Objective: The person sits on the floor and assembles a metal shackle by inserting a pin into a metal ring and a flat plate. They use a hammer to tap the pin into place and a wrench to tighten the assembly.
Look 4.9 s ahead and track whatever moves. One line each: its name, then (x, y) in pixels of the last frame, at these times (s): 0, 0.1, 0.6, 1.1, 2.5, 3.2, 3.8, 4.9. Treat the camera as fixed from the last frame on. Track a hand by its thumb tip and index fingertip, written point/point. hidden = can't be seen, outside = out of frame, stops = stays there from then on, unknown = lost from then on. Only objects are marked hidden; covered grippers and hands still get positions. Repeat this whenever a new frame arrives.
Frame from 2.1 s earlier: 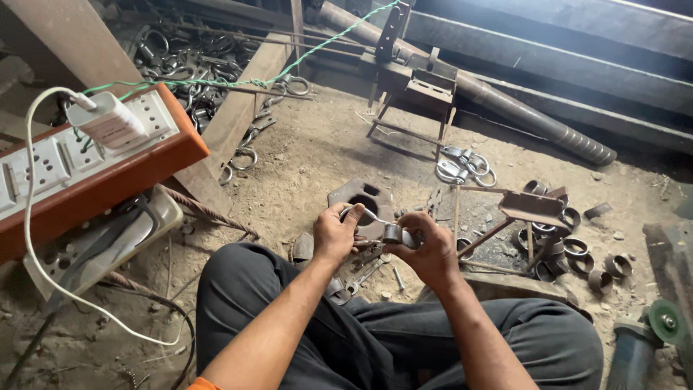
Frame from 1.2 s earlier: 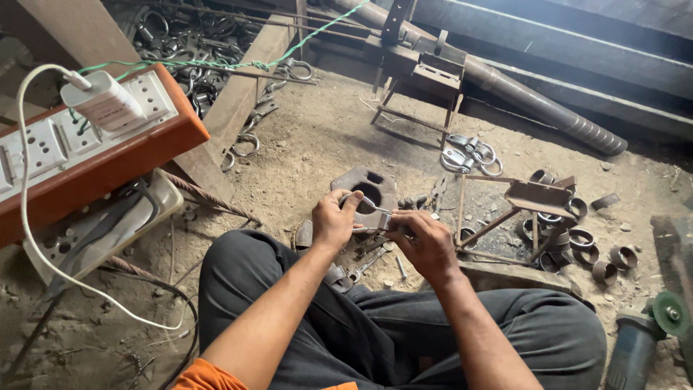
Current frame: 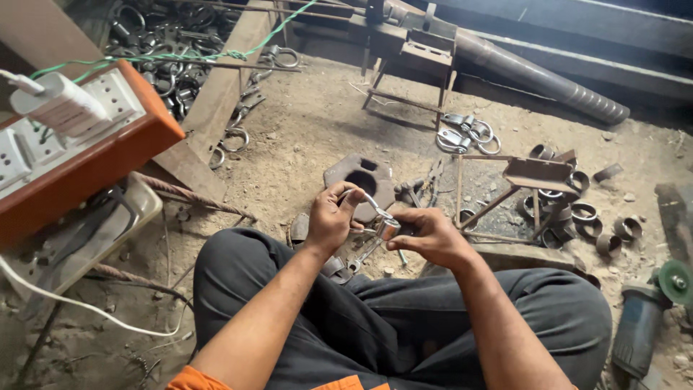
U-shaped steel shackle ring: (366, 202) (369, 202) (370, 206) (367, 205) (353, 249) (352, 252) (357, 250) (383, 194)
flat metal plate with rolled end: (390, 230) (390, 234) (386, 233) (379, 229) (349, 261) (347, 265) (350, 267) (394, 253)
left hand: (361, 190)/(365, 197) (364, 193)/(366, 198) (365, 194)/(367, 203) (367, 196)/(362, 198) (354, 218)/(347, 231) (356, 221)/(350, 235) (355, 220)/(350, 232) (375, 197)/(376, 194)
right hand: (388, 245)/(381, 225) (390, 250)/(381, 233) (387, 241)/(381, 234) (377, 232)/(372, 227) (353, 263)/(352, 258) (355, 262)/(348, 256) (354, 261)/(352, 257) (400, 197)/(390, 200)

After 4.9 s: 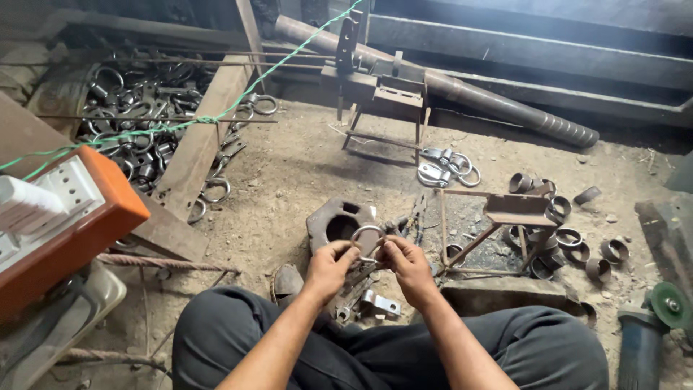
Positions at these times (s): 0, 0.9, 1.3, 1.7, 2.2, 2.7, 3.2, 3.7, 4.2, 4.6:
U-shaped steel shackle ring: (368, 243) (392, 219) (384, 222) (387, 223) (387, 223) (386, 223) (383, 209) (389, 222) (393, 223) (385, 210)
metal-handled hammer: (402, 230) (410, 242) (461, 195) (443, 218) (439, 225) (441, 226) (434, 226) (439, 218) (646, 202) (455, 217)
left hand: (359, 248)/(360, 244) (384, 221)/(384, 216) (375, 224)/(375, 225) (379, 225)/(378, 224) (376, 223)/(375, 223) (370, 228)/(377, 225) (370, 210)/(370, 213) (370, 223)/(377, 227) (377, 224)/(380, 226) (373, 211)/(370, 212)
right hand: (386, 244)/(376, 247) (421, 261)/(423, 254) (447, 227)/(438, 226) (435, 253)/(427, 252) (439, 254)/(429, 261) (429, 254)/(427, 268) (431, 253)/(425, 263) (429, 253)/(418, 260) (520, 231)/(500, 238) (432, 247)/(433, 258)

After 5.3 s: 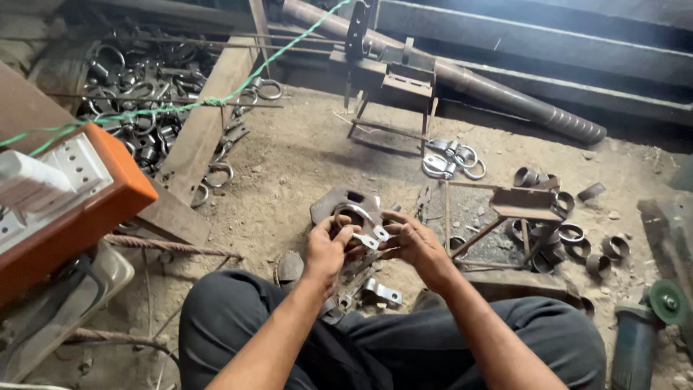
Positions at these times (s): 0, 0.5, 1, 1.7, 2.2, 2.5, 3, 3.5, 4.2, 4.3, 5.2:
U-shaped steel shackle ring: (356, 222) (359, 249) (354, 231) (356, 249) (356, 249) (356, 248) (355, 249) (358, 247) (344, 234) stops
flat metal plate with rolled end: (382, 292) (382, 292) (370, 288) (385, 259) (382, 257) (382, 257) (381, 257) (386, 250) (388, 286) stops
metal-handled hammer: (394, 212) (394, 212) (394, 212) (394, 212) hidden hidden hidden hidden (401, 243) (402, 241) (416, 253)
left hand: (350, 226)/(352, 220) (353, 231)/(350, 231) (350, 224)/(348, 224) (350, 228)/(351, 228) (353, 228)/(354, 228) (353, 230)/(355, 229) (353, 230)/(355, 230) (349, 227)/(351, 228) (331, 240)/(330, 235) (332, 242)/(329, 238) (336, 242)/(331, 244)
right hand: (404, 228)/(387, 220) (393, 239)/(381, 243) (373, 295)/(378, 282) (383, 264)/(383, 241) (380, 266)/(383, 230) (378, 268)/(381, 227) (380, 269)/(378, 223) (383, 263)/(386, 220) (428, 259)/(427, 256) (423, 256)/(425, 251) (425, 264)/(413, 273)

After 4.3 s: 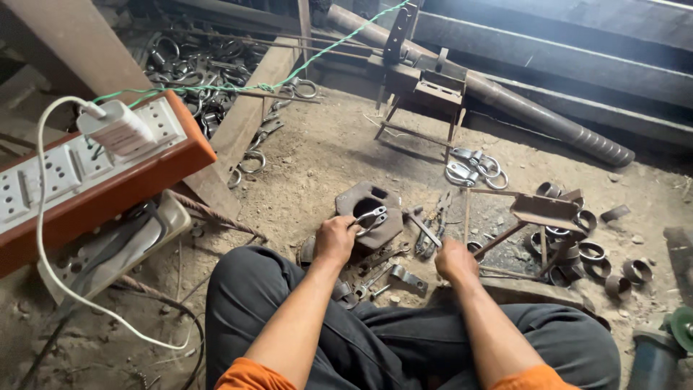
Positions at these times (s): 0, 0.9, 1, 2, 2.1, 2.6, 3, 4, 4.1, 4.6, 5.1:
U-shaped steel shackle ring: (370, 219) (373, 217) (371, 215) (386, 205) (385, 205) (386, 224) (380, 223) (380, 225) (381, 225) (381, 224) (378, 210)
flat metal plate with rolled end: (408, 280) (408, 280) (408, 280) (408, 280) (405, 265) (424, 230) (414, 236) (409, 234) (408, 234) (407, 236) (401, 232)
metal-handled hammer: (426, 231) (449, 216) (396, 233) (424, 216) stops
left hand: (359, 225)/(356, 221) (362, 226)/(357, 228) (361, 224)/(357, 224) (374, 200)/(380, 198) (374, 200)/(380, 201) (375, 207)/(374, 209) (378, 207)/(377, 209) (381, 205)/(381, 206) (381, 204)/(380, 205) (384, 205)/(382, 204) (385, 209)/(382, 207)
right hand: (442, 253)/(444, 250) (448, 251)/(435, 260) (421, 261)/(418, 266) (410, 288)/(409, 260) (405, 280)/(408, 260) (416, 239)/(421, 226) (406, 244)/(408, 223) (402, 248)/(419, 200) (402, 248)/(419, 199) (399, 251)/(412, 205) (393, 243)/(403, 218)

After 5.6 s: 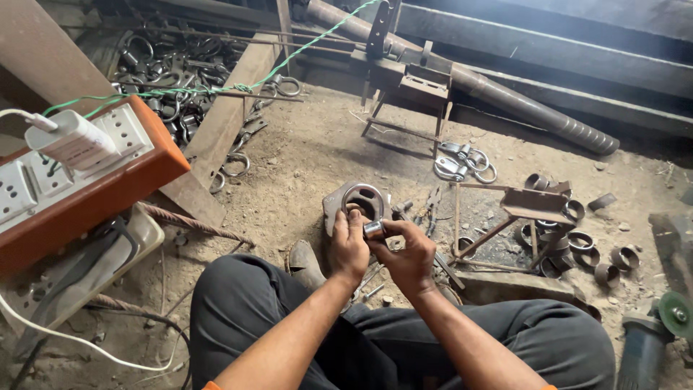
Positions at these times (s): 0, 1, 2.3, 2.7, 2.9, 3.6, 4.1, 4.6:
U-shaped steel shackle ring: (363, 204) (355, 196) (366, 187) (353, 172) (355, 168) (353, 177) (366, 211) (357, 220)
flat metal plate with rolled end: (377, 231) (363, 234) (372, 223) (360, 218) (363, 215) (363, 220) (368, 259) (363, 263)
steel pin: (374, 291) (374, 291) (374, 291) (374, 291) (374, 291) (382, 253) (389, 238) (381, 244)
left hand: (355, 211)/(360, 215) (334, 195)/(356, 207) (352, 190)/(362, 202) (337, 174)/(351, 181) (341, 172)/(350, 179) (342, 180)/(352, 187) (351, 207)/(363, 222) (347, 218)/(352, 220)
right hand: (371, 240)/(382, 224) (370, 236)/(375, 223) (379, 226)/(377, 210) (402, 249)/(403, 246) (397, 263)/(394, 258) (385, 253)/(385, 247) (408, 239)/(407, 236) (398, 243)/(400, 241)

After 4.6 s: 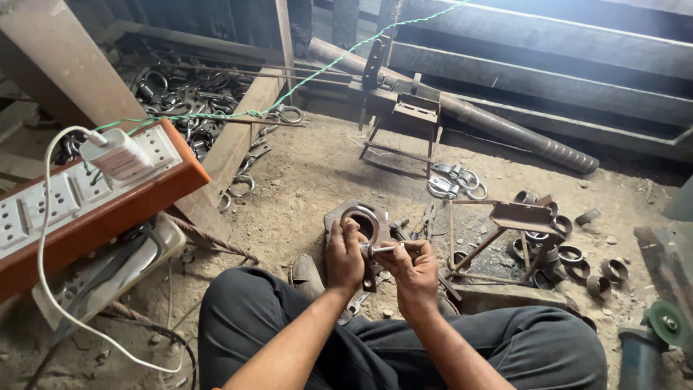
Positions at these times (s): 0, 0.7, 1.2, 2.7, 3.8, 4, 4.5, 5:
U-shaped steel shackle ring: (361, 226) (360, 225) (374, 227) (371, 231) (371, 234) (371, 232) (371, 221) (342, 189)
flat metal plate with rolled end: (367, 266) (363, 265) (379, 266) (397, 250) (402, 255) (403, 248) (384, 252) (363, 227)
steel pin: (383, 249) (376, 254) (390, 251) (390, 239) (396, 241) (395, 236) (382, 243) (358, 205)
left hand: (351, 224)/(356, 227) (348, 220)/(356, 226) (371, 231)/(378, 231) (372, 223)/(373, 228) (385, 234)/(380, 232) (384, 234)/(380, 231) (364, 213)/(372, 225) (326, 187)/(339, 190)
right hand: (399, 246)/(400, 244) (386, 261)/(387, 254) (396, 249)/(390, 248) (401, 245)/(394, 247) (396, 255)/(396, 252) (397, 249)/(393, 242) (390, 255)/(379, 260) (357, 271)/(356, 264)

